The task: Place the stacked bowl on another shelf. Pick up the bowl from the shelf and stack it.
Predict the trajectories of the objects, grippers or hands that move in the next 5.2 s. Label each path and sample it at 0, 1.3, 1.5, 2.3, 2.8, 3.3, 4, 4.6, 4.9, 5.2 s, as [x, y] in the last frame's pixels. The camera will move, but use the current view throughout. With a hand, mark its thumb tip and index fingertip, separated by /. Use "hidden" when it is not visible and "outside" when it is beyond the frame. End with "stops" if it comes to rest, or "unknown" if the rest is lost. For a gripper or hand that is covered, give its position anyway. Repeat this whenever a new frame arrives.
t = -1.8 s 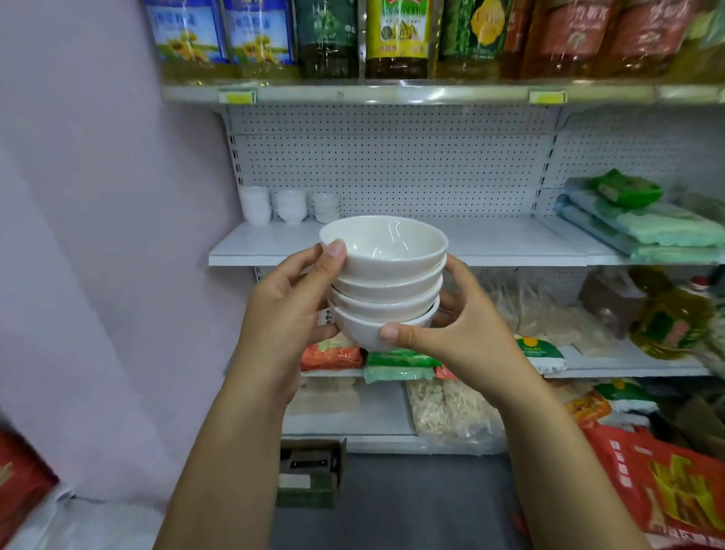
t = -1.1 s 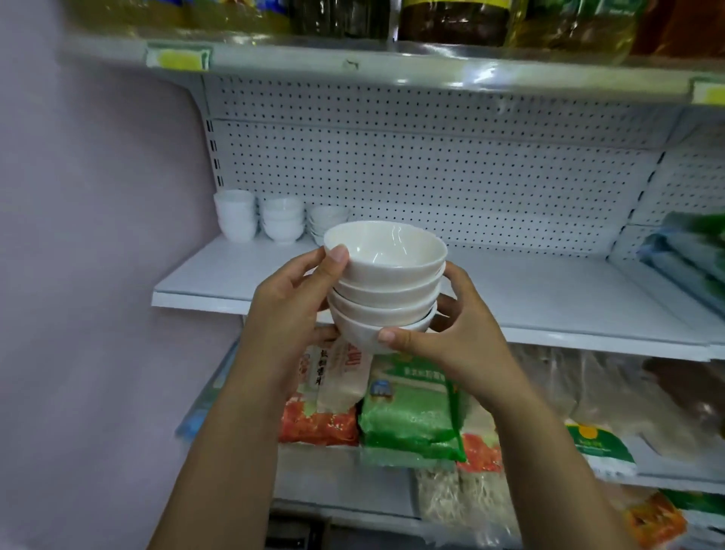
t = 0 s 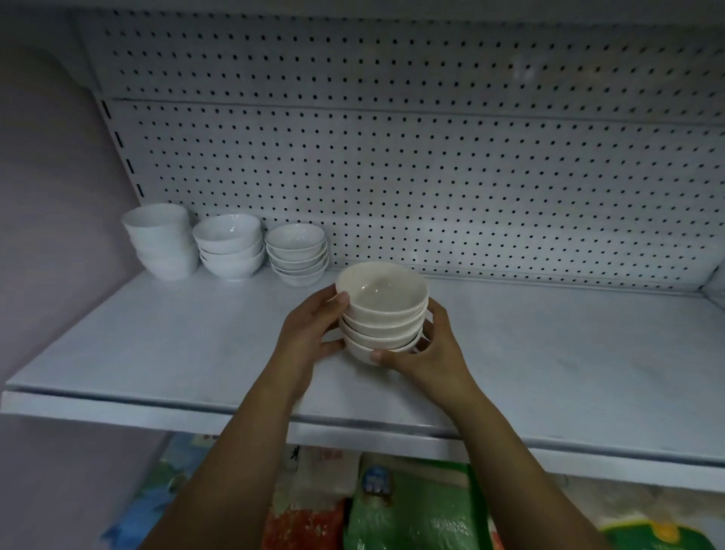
stack of four cream bowls: [382, 312] [362, 249] [362, 247] [367, 251] [367, 251] [367, 251] hidden hidden hidden hidden
left hand: [349, 295]/[347, 287] [319, 320]/[304, 307] [319, 320]/[303, 307] [323, 347]/[305, 312] outside/[302, 502] outside unknown
right hand: [374, 360]/[412, 294] [346, 278]/[386, 242] [349, 278]/[388, 241] [379, 355]/[394, 292] outside/[395, 460] outside unknown

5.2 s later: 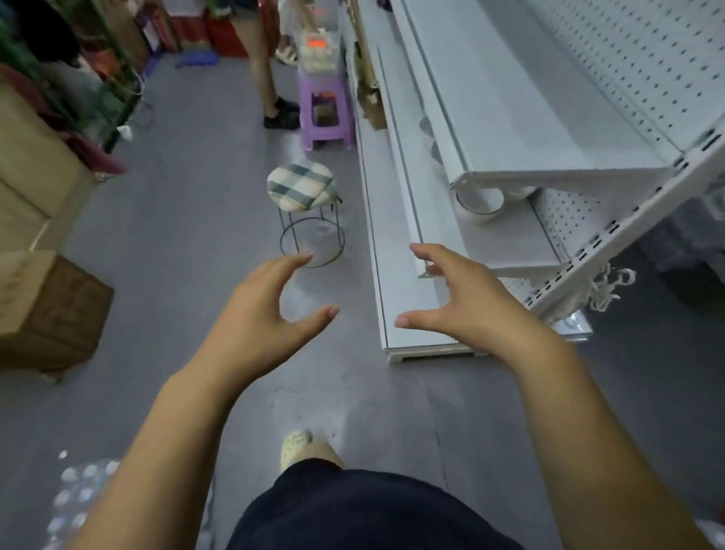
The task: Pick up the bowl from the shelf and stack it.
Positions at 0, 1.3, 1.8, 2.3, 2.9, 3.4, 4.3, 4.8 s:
left hand: [336, 308]/[314, 253] [310, 91]/[317, 68] [341, 95]/[353, 83] [380, 98]/[394, 95] [409, 101]/[415, 106] [417, 99]/[422, 104] [419, 93]/[441, 94] [412, 103]/[437, 89]
right hand: [394, 322]/[408, 244] [344, 107]/[367, 88] [370, 116]/[390, 113] [382, 121]/[403, 125] [392, 123]/[407, 124] [414, 103]/[425, 116] [423, 100]/[419, 111] [422, 104]/[420, 113]

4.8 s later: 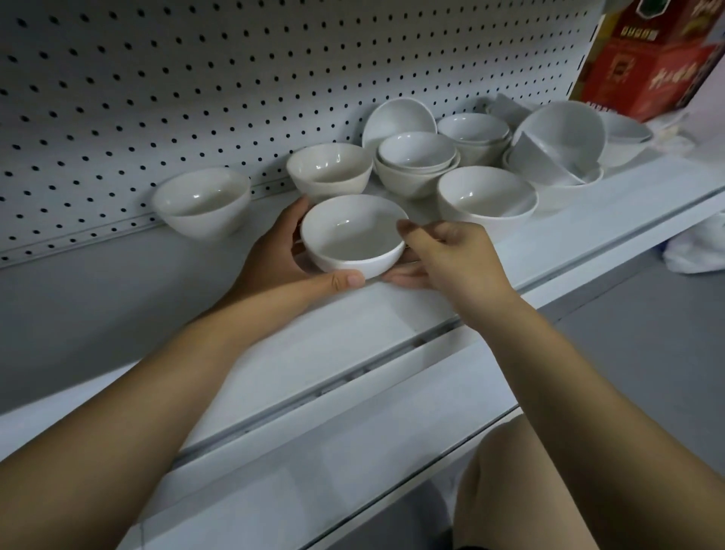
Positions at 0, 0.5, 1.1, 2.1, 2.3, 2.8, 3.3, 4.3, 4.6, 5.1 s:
white ceramic bowl: [355, 236] [352, 232] [351, 229] [350, 231] [348, 231] [349, 231] [353, 231] [357, 249] [357, 249] [367, 255]
white ceramic bowl: [399, 119] [399, 119] [399, 119] [385, 124] [388, 124] [393, 103] [385, 129] [351, 215] [356, 213] [361, 212]
left hand: [358, 277]/[331, 200] [356, 272]/[329, 191] [359, 270]/[331, 185] [356, 272]/[322, 179] [363, 273]/[327, 195] [365, 272]/[329, 195] [355, 273]/[322, 184] [355, 270]/[333, 199] [360, 264]/[337, 193] [361, 240]/[347, 201]
right hand: [402, 227]/[400, 250] [415, 137]/[422, 151] [375, 116]/[401, 85] [361, 136]/[400, 101] [363, 131]/[402, 98] [364, 100]/[409, 55] [374, 142]/[406, 78] [322, 230]/[301, 183] [322, 208]/[315, 149] [378, 155]/[390, 158]

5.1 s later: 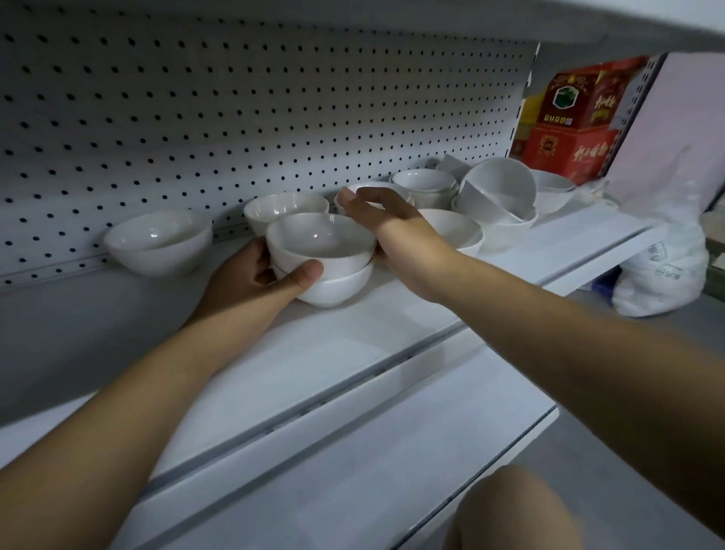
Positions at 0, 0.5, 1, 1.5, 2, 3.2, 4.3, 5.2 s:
white ceramic bowl: [325, 285] [364, 315] [464, 316] [448, 307] [418, 301] [419, 300] [417, 302] [419, 306]
white ceramic bowl: [321, 246] [360, 272] [458, 273] [438, 270] [406, 264] [406, 263] [407, 261] [409, 277]
white ceramic bowl: [501, 185] [501, 185] [501, 185] [501, 185] [507, 184] [513, 179] [534, 147] [431, 212]
left hand: [318, 267]/[306, 234] [381, 285]/[337, 257] [518, 307]/[434, 253] [516, 293]/[388, 254] [477, 272]/[356, 255] [479, 273]/[354, 253] [472, 280]/[359, 252] [449, 280]/[360, 235]
right hand: [332, 187]/[346, 196] [403, 225]/[384, 233] [531, 227]/[475, 246] [559, 194]/[543, 206] [524, 178]/[529, 182] [511, 175]/[526, 180] [564, 138]/[575, 139] [470, 157]/[465, 205]

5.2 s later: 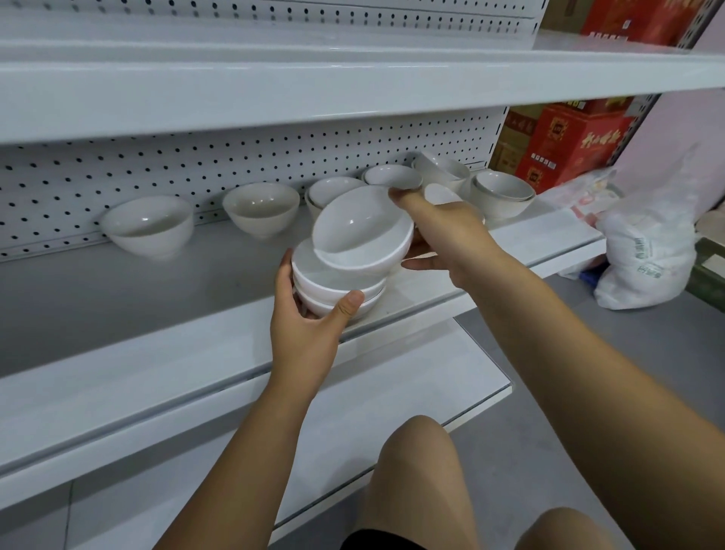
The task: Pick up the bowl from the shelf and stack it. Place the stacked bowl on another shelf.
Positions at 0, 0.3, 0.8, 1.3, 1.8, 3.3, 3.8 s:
white ceramic bowl: [339, 308] [338, 309] [336, 307] [339, 308] [365, 333] hidden hidden
white ceramic bowl: [336, 284] [337, 290] [337, 289] [340, 290] [368, 313] hidden hidden
white ceramic bowl: [362, 230] [345, 250] [341, 252] [343, 254] [374, 274] hidden hidden
left hand: [359, 293]/[302, 246] [359, 294]/[299, 246] [358, 291]/[300, 246] [332, 275]/[299, 251] [374, 314]/[330, 276] unknown
right hand: [395, 189]/[397, 224] [381, 216]/[387, 250] [383, 226]/[388, 256] [384, 267]/[370, 256] [402, 312]/[414, 269] unknown

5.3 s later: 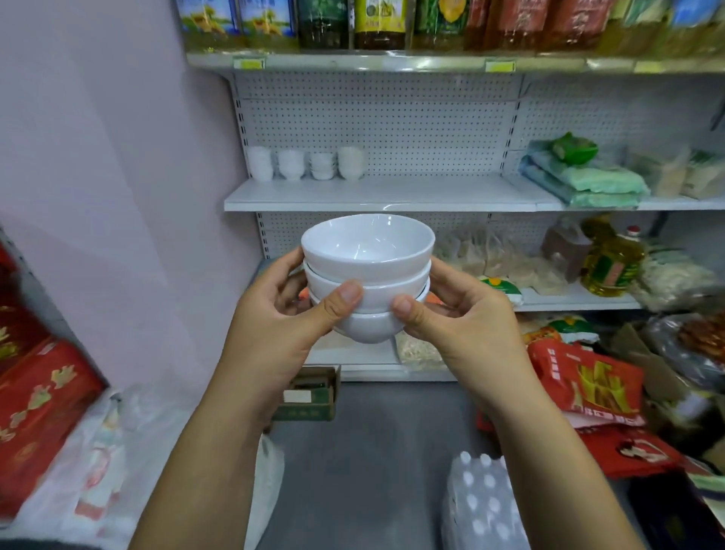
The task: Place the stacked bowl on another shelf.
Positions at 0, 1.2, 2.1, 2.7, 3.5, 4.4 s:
white ceramic bowl: [368, 323] [393, 165] stops
white ceramic bowl: [367, 291] [393, 153] [391, 162] stops
white ceramic bowl: [367, 249] [393, 140] [392, 152] stops
left hand: [359, 290]/[326, 244] [380, 146]/[377, 152] [383, 161]/[382, 159] [384, 161]/[381, 154] [380, 182]/[372, 182] [383, 180]/[372, 173]
right hand: [398, 307]/[406, 255] [401, 164]/[408, 149] [391, 174]/[404, 163] [390, 178]/[402, 166] [389, 172]/[397, 161] [400, 177]/[406, 173]

